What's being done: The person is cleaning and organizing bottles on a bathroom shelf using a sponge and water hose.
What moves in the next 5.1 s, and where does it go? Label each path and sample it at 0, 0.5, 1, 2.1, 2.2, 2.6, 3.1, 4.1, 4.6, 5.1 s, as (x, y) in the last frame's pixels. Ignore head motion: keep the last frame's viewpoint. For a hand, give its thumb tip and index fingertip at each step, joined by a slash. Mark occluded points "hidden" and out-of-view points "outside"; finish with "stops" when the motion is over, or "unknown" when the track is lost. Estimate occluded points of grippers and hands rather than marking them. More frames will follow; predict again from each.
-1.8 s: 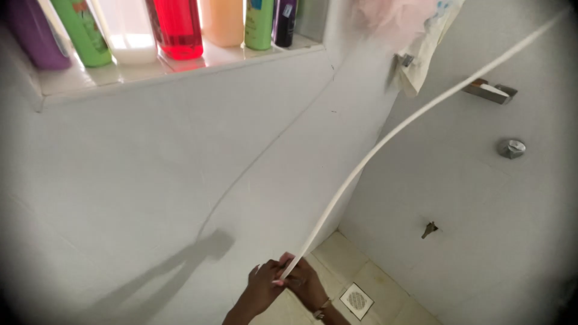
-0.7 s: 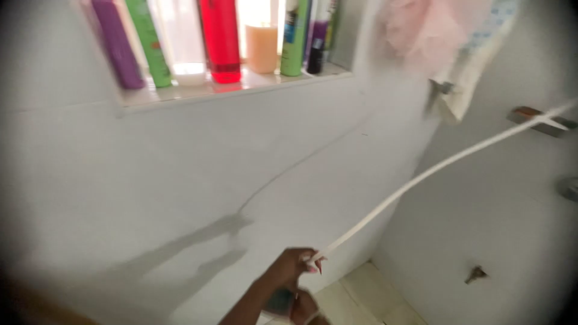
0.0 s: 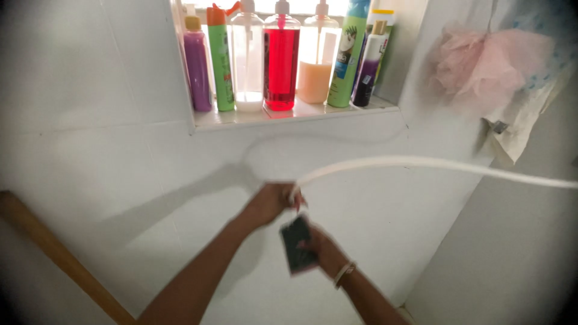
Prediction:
white shower hose with spray head: (424, 162) (436, 74) (431, 91) (408, 67) (402, 65) (394, 67) (399, 83) (404, 97) (410, 107) (410, 110)
pink and green sponge: (297, 245) (315, 96) (293, 88) (316, 78) stops
pump bottle of red liquid: (281, 63) (281, 63) (281, 63) (281, 63) (281, 63) (296, 30) (301, 33) hidden hidden (363, 235)
left hand: (295, 201)/(300, 203) (310, 86)/(314, 90) (300, 71)/(302, 74) (293, 54)/(294, 61) (289, 54)/(292, 60) (290, 62)/(290, 67) (294, 70)/(294, 75) (292, 86)/(293, 89) (301, 94)/(297, 95) (300, 92)/(299, 93)
right hand: (301, 241)/(300, 223) (342, 114)/(341, 93) (321, 109)/(309, 105) (297, 46)/(312, 27) (295, 14)/outside outside outside unknown

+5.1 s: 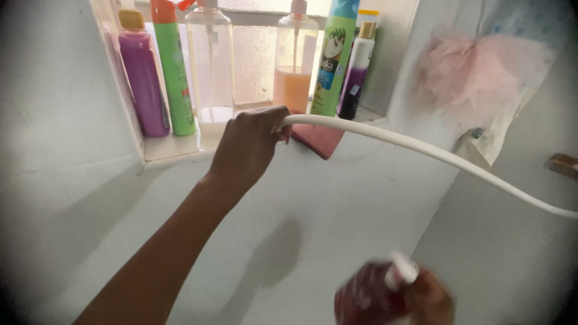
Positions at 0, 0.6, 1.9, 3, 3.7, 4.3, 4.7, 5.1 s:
white shower hose with spray head: (426, 149) (459, 140) (383, 83) (404, 107) (401, 104) (407, 85) (389, 79) (383, 88)
pink and green sponge: (318, 139) (318, 139) (268, 117) (306, 110) (280, 123) (288, 119) (271, 112) (251, 109)
pump bottle of red liquid: (370, 293) (407, 80) (398, 65) stops
clear pump bottle with floral label: (211, 70) (211, 70) (211, 70) (211, 70) (211, 70) (294, 56) (290, 50) (290, 50)
left hand: (283, 127)/(283, 130) (321, 133)/(325, 129) (262, 81)/(268, 84) (271, 87)/(275, 89) (265, 71)/(270, 71) (270, 70)/(266, 68) (252, 79)/(250, 76) (248, 83)/(248, 79)
right hand: (409, 283)/(409, 279) outside/(441, 1) (265, 127)/(263, 128) (310, 141)/(290, 127) (281, 148)/(262, 136) (248, 122)/(249, 121) (241, 128)/(241, 127) (242, 127)/(239, 124)

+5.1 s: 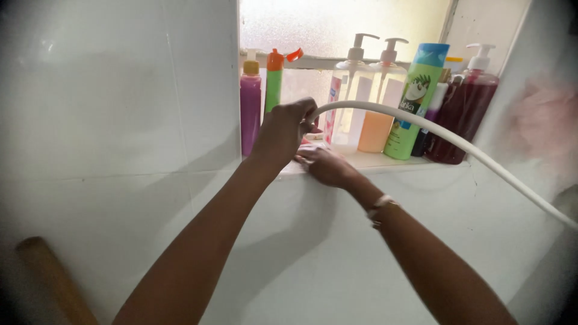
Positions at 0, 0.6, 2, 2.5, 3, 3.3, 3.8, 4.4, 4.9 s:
white shower hose with spray head: (450, 136) (454, 139) (451, 123) (440, 119) (436, 122) (437, 121) (451, 100) (450, 112) (441, 113)
pink and green sponge: (312, 147) (316, 144) (294, 155) (294, 155) (290, 151) (293, 151) (301, 150) stops
green bottle with orange flip cap: (274, 83) (274, 83) (318, 75) (320, 88) (327, 101) stops
purple bottle with gold collar: (250, 110) (250, 110) (250, 110) (250, 110) (250, 110) (250, 110) (256, 82) (294, 73) (300, 75)
left hand: (313, 122)/(313, 119) (314, 120)/(314, 120) (325, 110)/(325, 107) (314, 105)/(314, 110) (306, 104)/(308, 108) (306, 99)/(306, 108) (322, 88)/(324, 95) (325, 95)/(325, 99) (320, 100)/(317, 104)
right hand: (302, 158)/(300, 155) (312, 155)/(313, 153) (318, 99)/(327, 81) (301, 131)/(316, 107) (286, 149)/(283, 145) (290, 144)/(290, 144) (295, 149)/(292, 143) (306, 100)/(309, 92) (311, 135)/(317, 123)

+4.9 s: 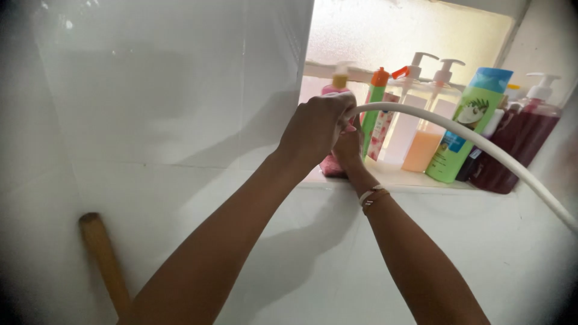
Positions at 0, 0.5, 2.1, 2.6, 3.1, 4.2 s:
white shower hose with spray head: (475, 138) (472, 135) (436, 145) (465, 124) (483, 133) (491, 141)
pink and green sponge: (331, 167) (331, 167) (331, 167) hidden hidden (320, 163)
purple bottle with gold collar: (336, 92) (342, 108) stops
left hand: (346, 114)/(342, 118) (346, 108)/(345, 111) (364, 149)/(358, 144) (353, 118)/(349, 120) (338, 112)/(341, 108) (341, 110)/(343, 111)
right hand: (330, 146)/(337, 134) (317, 120)/(328, 106) outside/(377, 322) (298, 163)/(301, 156) (293, 150)/(294, 149) (313, 161)/(307, 158)

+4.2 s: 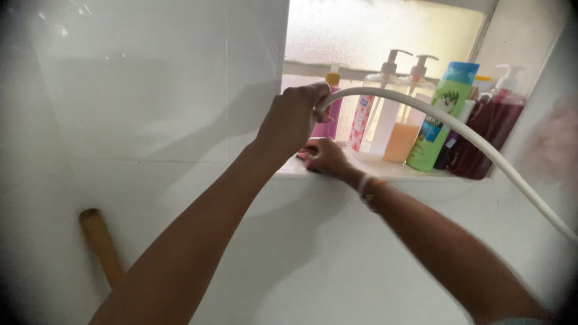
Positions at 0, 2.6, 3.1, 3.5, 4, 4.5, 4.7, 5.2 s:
white shower hose with spray head: (459, 126) (478, 96) (457, 119) (480, 96) (468, 100) (445, 64) (443, 88) (445, 93)
pink and green sponge: (308, 153) hidden hidden hidden (385, 177) (340, 128) (351, 126) (299, 99)
purple bottle with gold collar: (329, 110) (329, 110) (329, 110) (329, 110) (329, 110) (323, 65) (324, 78) (305, 78)
left hand: (325, 105)/(327, 106) (325, 54)/(326, 59) (316, 72)/(309, 80) (339, 94)/(334, 96) (335, 86)/(330, 87) (347, 91)/(341, 92) (352, 109)/(350, 102) (362, 110)/(353, 110)

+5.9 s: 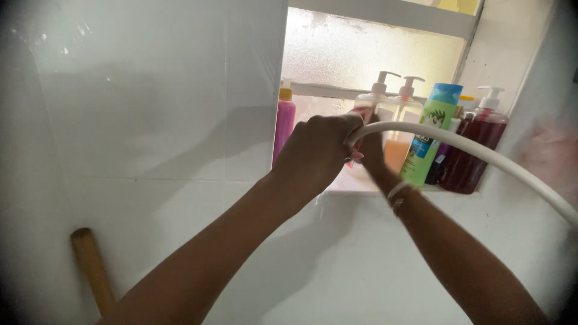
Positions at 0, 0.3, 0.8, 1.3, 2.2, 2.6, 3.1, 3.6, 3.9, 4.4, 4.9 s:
white shower hose with spray head: (471, 147) (476, 149) (482, 140) (500, 153) (529, 163) (555, 168) (558, 156) (574, 177) (574, 174) outside (564, 176)
pink and green sponge: hidden hidden hidden (382, 175) (393, 158) (388, 164) (381, 172) (374, 180) (393, 162) (402, 141) (405, 168)
left hand: (358, 146)/(356, 144) (363, 145)/(359, 150) (364, 133)/(363, 139) (369, 135)/(364, 143) (389, 131)/(383, 131) (397, 131)/(392, 134) (401, 127)/(399, 127) (404, 120)/(396, 123) (405, 119)/(399, 123) (407, 121)/(403, 123) (398, 119)/(400, 119)
right hand: (355, 156)/(360, 146) (333, 161)/(336, 159) (335, 167)/(332, 166) (370, 141)/(381, 142) (390, 127)/(403, 119) (341, 169)/(343, 151) (370, 168)/(369, 161) (383, 180)/(377, 178) (392, 167)/(384, 162) (410, 143)/(401, 132) (402, 151)/(398, 151)

